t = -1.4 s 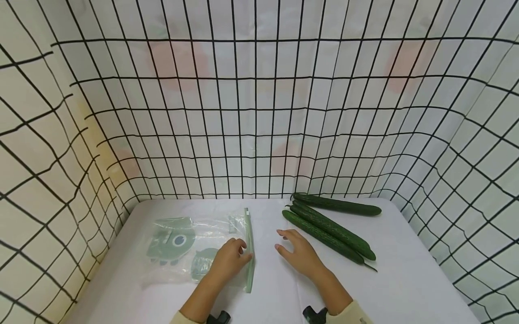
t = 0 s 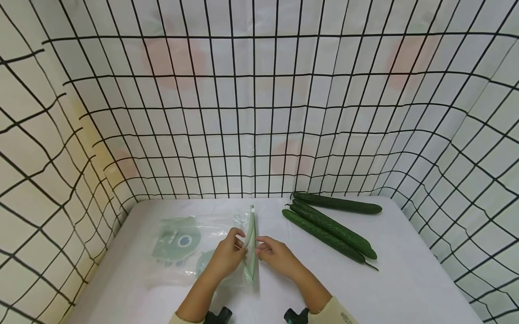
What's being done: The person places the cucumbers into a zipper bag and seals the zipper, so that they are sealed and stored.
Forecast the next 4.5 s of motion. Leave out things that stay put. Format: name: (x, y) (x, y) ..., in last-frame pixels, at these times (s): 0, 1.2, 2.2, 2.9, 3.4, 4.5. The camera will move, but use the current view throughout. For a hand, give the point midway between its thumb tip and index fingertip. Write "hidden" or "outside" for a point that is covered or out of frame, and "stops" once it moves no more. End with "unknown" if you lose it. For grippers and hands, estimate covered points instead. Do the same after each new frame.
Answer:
clear zipper bag with green print: (203, 250) (203, 249) (210, 247) (212, 246) (212, 241) (206, 239)
left hand: (250, 242) (248, 248) (222, 231) (220, 229) (224, 225) (222, 224)
right hand: (259, 244) (254, 243) (260, 243) (260, 242) (261, 236) (300, 223)

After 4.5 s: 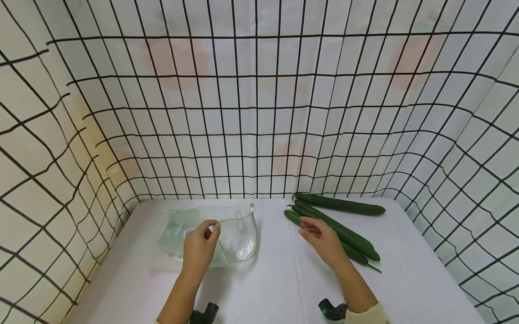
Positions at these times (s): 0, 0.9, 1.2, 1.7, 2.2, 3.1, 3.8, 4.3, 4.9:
dark green cucumber: (334, 226) (334, 226) (334, 226) (334, 226) (332, 226) (330, 221) (322, 227) (306, 238) (290, 247)
right hand: (303, 224) (335, 222) (343, 223) (348, 228) (348, 233) (350, 229) (344, 232) (330, 242) (315, 248)

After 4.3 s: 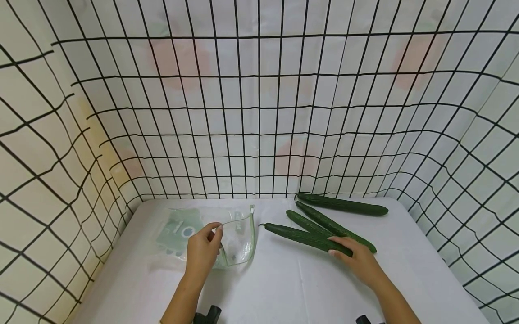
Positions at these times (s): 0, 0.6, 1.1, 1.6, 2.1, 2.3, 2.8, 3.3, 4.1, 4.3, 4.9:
dark green cucumber: (308, 238) (293, 247) (283, 249) (274, 250) (266, 251) (262, 252) (263, 255) (268, 255) (252, 248) (248, 246) (237, 244)
left hand: (226, 226) (227, 226) (227, 227) (229, 227) (234, 228) (234, 228) (234, 228) (235, 228) (240, 231) (242, 231) (248, 234)
right hand: (332, 242) (317, 248) (306, 251) (298, 252) (288, 252) (283, 253) (286, 257) (290, 256) (274, 248) (271, 247) (262, 244)

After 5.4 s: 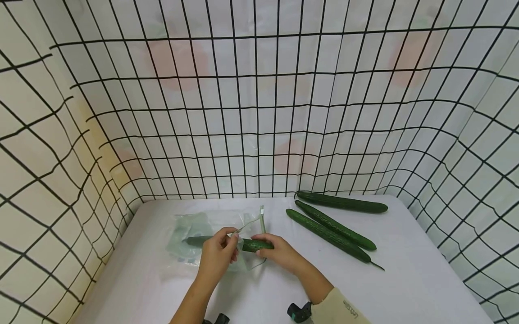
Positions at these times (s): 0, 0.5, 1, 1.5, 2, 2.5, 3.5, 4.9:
dark green cucumber: (230, 243) (227, 241) (221, 240) (216, 239) (213, 237) stops
left hand: (244, 233) (237, 238) (242, 247) (238, 245) stops
right hand: (257, 243) (256, 242) (253, 246) (252, 246) (255, 243) (262, 240) (294, 226) (347, 230)

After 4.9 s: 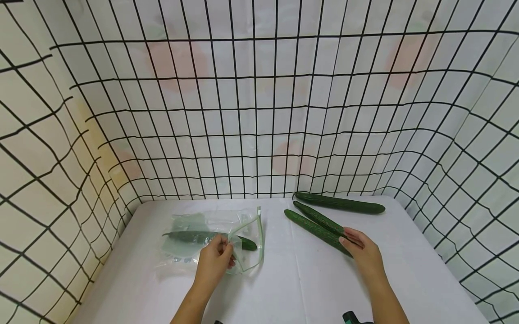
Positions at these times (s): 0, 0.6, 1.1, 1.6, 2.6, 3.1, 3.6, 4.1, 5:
dark green cucumber: (326, 235) (326, 235) (325, 234) (324, 235) (326, 229) (325, 231) (322, 242) (313, 249) (291, 256)
right hand: (345, 231) (350, 239) (349, 245) (348, 247) (352, 240) (354, 242) (352, 249) (344, 253) (321, 256)

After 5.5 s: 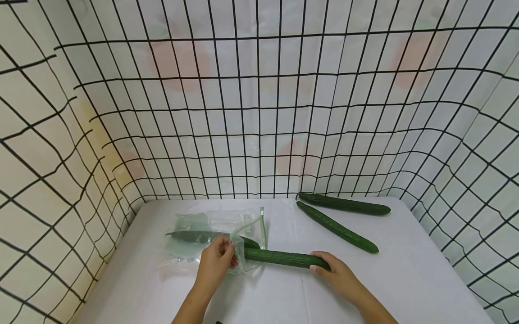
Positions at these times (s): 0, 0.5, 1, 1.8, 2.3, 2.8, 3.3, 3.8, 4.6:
dark green cucumber: (281, 258) (270, 257) (261, 255) (244, 254) (238, 252) (242, 250) (234, 249) (222, 247) (207, 246)
right hand: (312, 258) (301, 257) (292, 255) (275, 252) (268, 251) (273, 251) (269, 250) (261, 248) (250, 252)

